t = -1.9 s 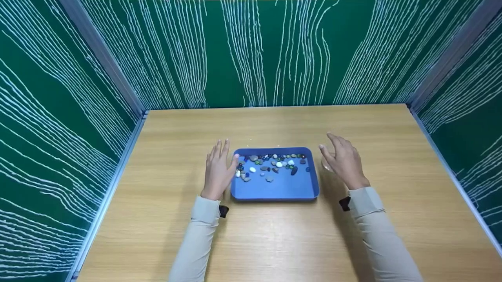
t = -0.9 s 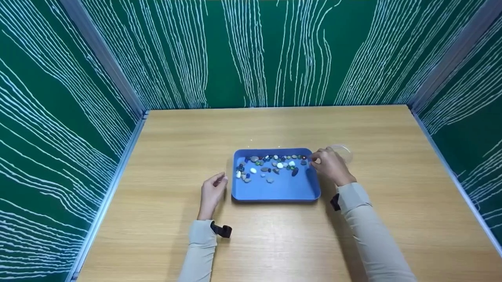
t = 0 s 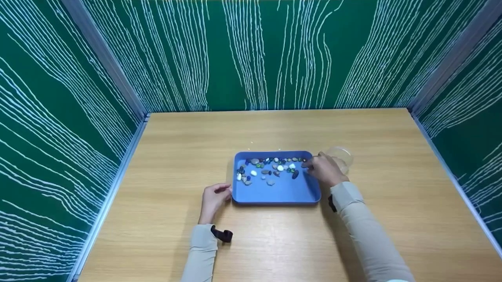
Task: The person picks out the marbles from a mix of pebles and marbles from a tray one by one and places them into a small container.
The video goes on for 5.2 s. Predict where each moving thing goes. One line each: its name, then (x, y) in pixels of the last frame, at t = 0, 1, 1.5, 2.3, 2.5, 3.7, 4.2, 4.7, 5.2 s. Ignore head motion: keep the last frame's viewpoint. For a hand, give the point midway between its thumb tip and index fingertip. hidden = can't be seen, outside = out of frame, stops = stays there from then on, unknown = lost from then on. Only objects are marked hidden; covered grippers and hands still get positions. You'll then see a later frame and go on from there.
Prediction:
blue glass marble: (307, 172) (306, 172) (306, 171) (305, 169) (305, 167) (322, 161) (336, 158) (341, 155) (341, 156)
right hand: (315, 167) (315, 170) (316, 171) (315, 170) (314, 169) (332, 159) (345, 154) (351, 153) (351, 154)

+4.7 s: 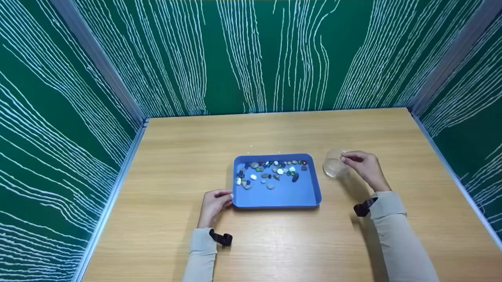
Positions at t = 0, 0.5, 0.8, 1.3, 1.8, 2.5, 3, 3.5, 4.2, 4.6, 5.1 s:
right hand: (351, 155) (351, 156) (350, 156) (350, 156) (350, 156) (351, 154) (347, 152) (337, 150) (319, 156) (311, 161) (305, 164)

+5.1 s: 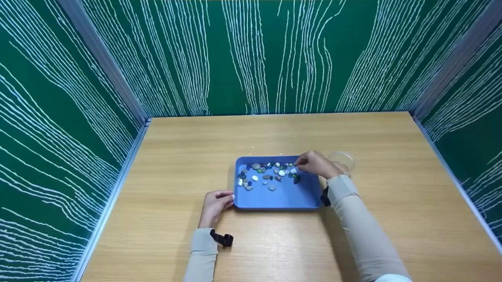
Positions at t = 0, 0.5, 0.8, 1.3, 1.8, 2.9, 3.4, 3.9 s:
green glass marble: (294, 175) (294, 175) (294, 175) (294, 175) (294, 175) (296, 171) (299, 168) (301, 165)

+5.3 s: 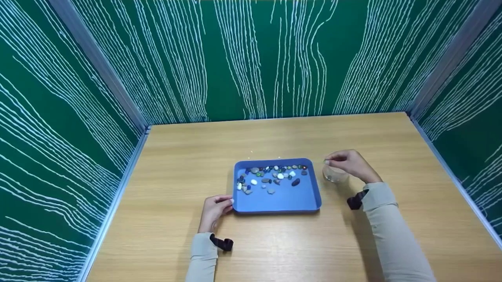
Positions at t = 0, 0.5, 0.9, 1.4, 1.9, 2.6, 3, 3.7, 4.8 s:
green glass marble: (325, 162) (338, 162) (341, 161) (340, 163) (340, 163) (340, 164) (339, 164) hidden hidden
right hand: (335, 159) (348, 159) (351, 159) (350, 161) (350, 162) (350, 163) (350, 163) (349, 162) (336, 152)

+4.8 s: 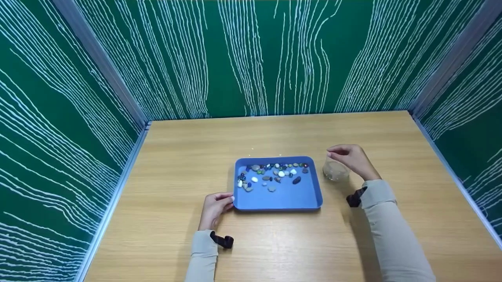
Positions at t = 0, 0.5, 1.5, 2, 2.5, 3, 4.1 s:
right hand: (338, 150) (327, 151) (308, 157) (302, 162) (301, 165) (300, 169) (300, 175)

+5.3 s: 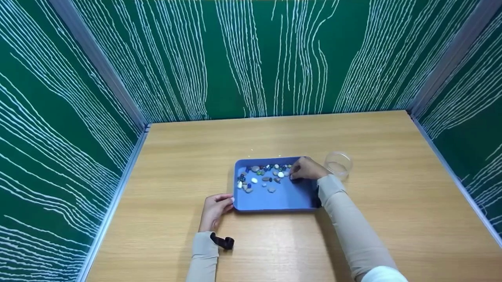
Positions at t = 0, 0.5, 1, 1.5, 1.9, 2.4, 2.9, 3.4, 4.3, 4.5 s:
green glass marble: (291, 176) (293, 172) (297, 169) (303, 166) (309, 164) (320, 162) (330, 161) (337, 161) (341, 161) (342, 161)
right hand: (300, 175) (303, 173) (307, 169) (313, 166) (320, 165) (330, 162) (340, 160) (347, 161) (350, 160) (351, 160)

